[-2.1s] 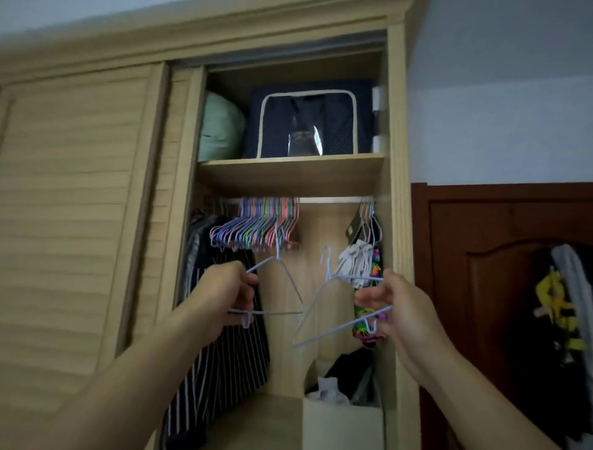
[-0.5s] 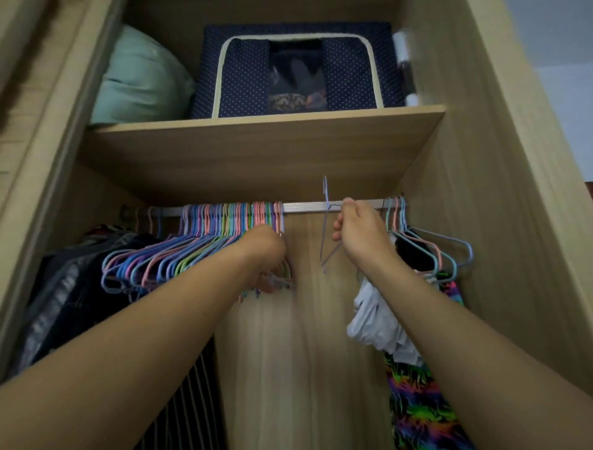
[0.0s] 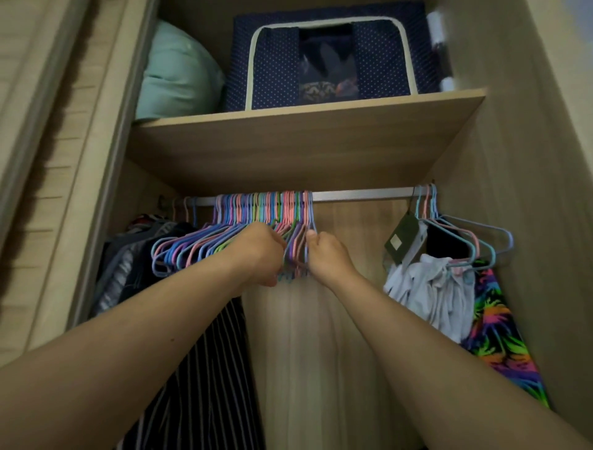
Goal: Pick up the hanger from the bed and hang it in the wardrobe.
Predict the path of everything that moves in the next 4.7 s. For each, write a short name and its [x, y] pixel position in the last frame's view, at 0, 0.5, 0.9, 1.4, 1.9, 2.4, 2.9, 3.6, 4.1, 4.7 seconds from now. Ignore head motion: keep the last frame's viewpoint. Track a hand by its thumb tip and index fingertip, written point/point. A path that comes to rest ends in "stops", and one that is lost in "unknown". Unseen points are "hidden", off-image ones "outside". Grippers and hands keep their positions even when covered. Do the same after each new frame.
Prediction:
light blue wire hanger: [312, 228] [317, 240] stops
right hand: [311, 228]/[308, 247] [320, 270]/[327, 279] outside unknown

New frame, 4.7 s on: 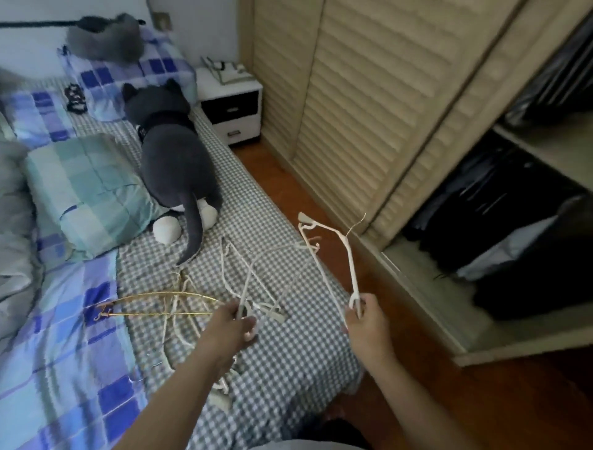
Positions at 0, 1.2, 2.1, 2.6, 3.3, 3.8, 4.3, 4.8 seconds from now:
white plastic hanger: [334, 260] outside outside outside outside outside outside outside
white plastic hanger: [271, 272] outside outside outside outside outside outside outside
left hand: [252, 321]/[253, 312] outside outside outside outside outside outside outside
right hand: [347, 306]/[348, 304] outside outside outside outside outside outside outside

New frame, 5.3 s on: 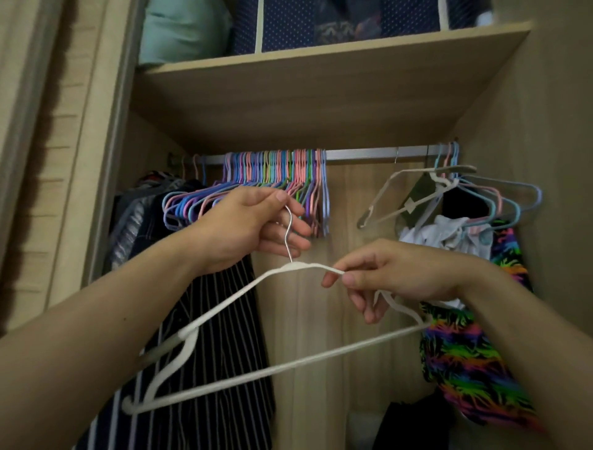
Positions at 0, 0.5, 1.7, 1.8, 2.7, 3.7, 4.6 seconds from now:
white plastic hanger: [287, 317] [368, 229] [389, 177] [388, 178] hidden hidden hidden
left hand: [285, 192]/[299, 215] [353, 121]/[363, 144] [311, 205]/[305, 181] [309, 204]/[302, 178] unknown
right hand: [342, 278]/[326, 285] [507, 206]/[468, 187] [389, 197]/[391, 193] [388, 203]/[391, 189] unknown

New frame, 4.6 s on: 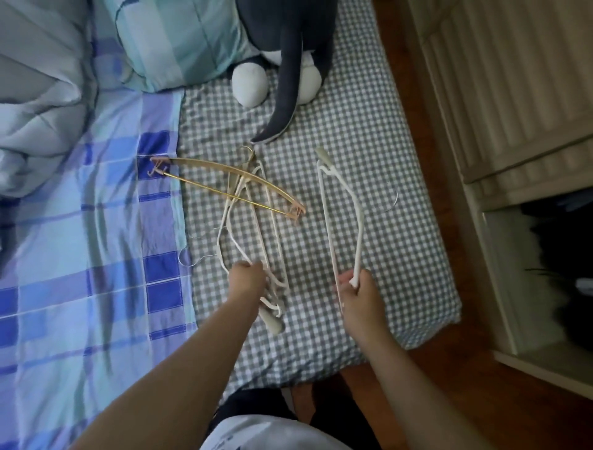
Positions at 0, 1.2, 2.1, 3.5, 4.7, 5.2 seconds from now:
white plastic hanger: [342, 223] outside hidden hidden hidden hidden
white plastic hanger: [254, 227] [536, 286] hidden hidden hidden hidden
left hand: [258, 267]/[263, 271] [542, 375]/[552, 388] unknown
right hand: [347, 273]/[340, 277] outside unknown

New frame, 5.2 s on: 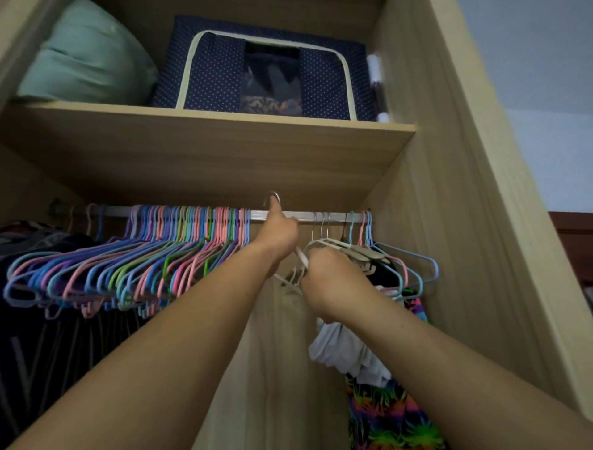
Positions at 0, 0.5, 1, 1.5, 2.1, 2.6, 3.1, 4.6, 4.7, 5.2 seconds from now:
white plastic hanger: [294, 264] [290, 272] [283, 245] [312, 266] hidden hidden hidden hidden hidden hidden
left hand: [293, 217]/[273, 194] [284, 214]/[267, 204] [231, 229]/[236, 209] [224, 244]/[218, 228] [158, 291]/[155, 260] unknown
right hand: [310, 279]/[309, 270] [312, 292]/[308, 283] [296, 248]/[298, 252] [316, 244]/[323, 221] [302, 249]/[300, 245] unknown

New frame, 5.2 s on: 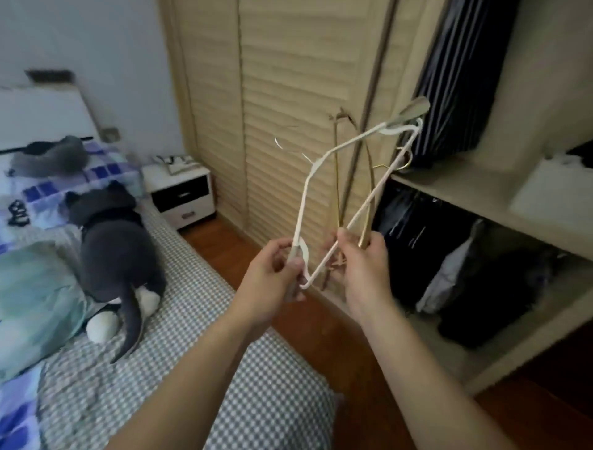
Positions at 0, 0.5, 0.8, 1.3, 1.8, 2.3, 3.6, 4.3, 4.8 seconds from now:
white plastic hanger: [338, 190] outside outside outside outside outside outside outside outside
gold metal hanger: [353, 186] outside outside outside outside outside outside outside outside
left hand: [301, 257]/[306, 242] [536, 210]/[542, 214] [586, 120]/outside outside outside outside outside outside outside
right hand: [340, 230]/[347, 229] [585, 165]/outside outside outside outside outside outside outside outside

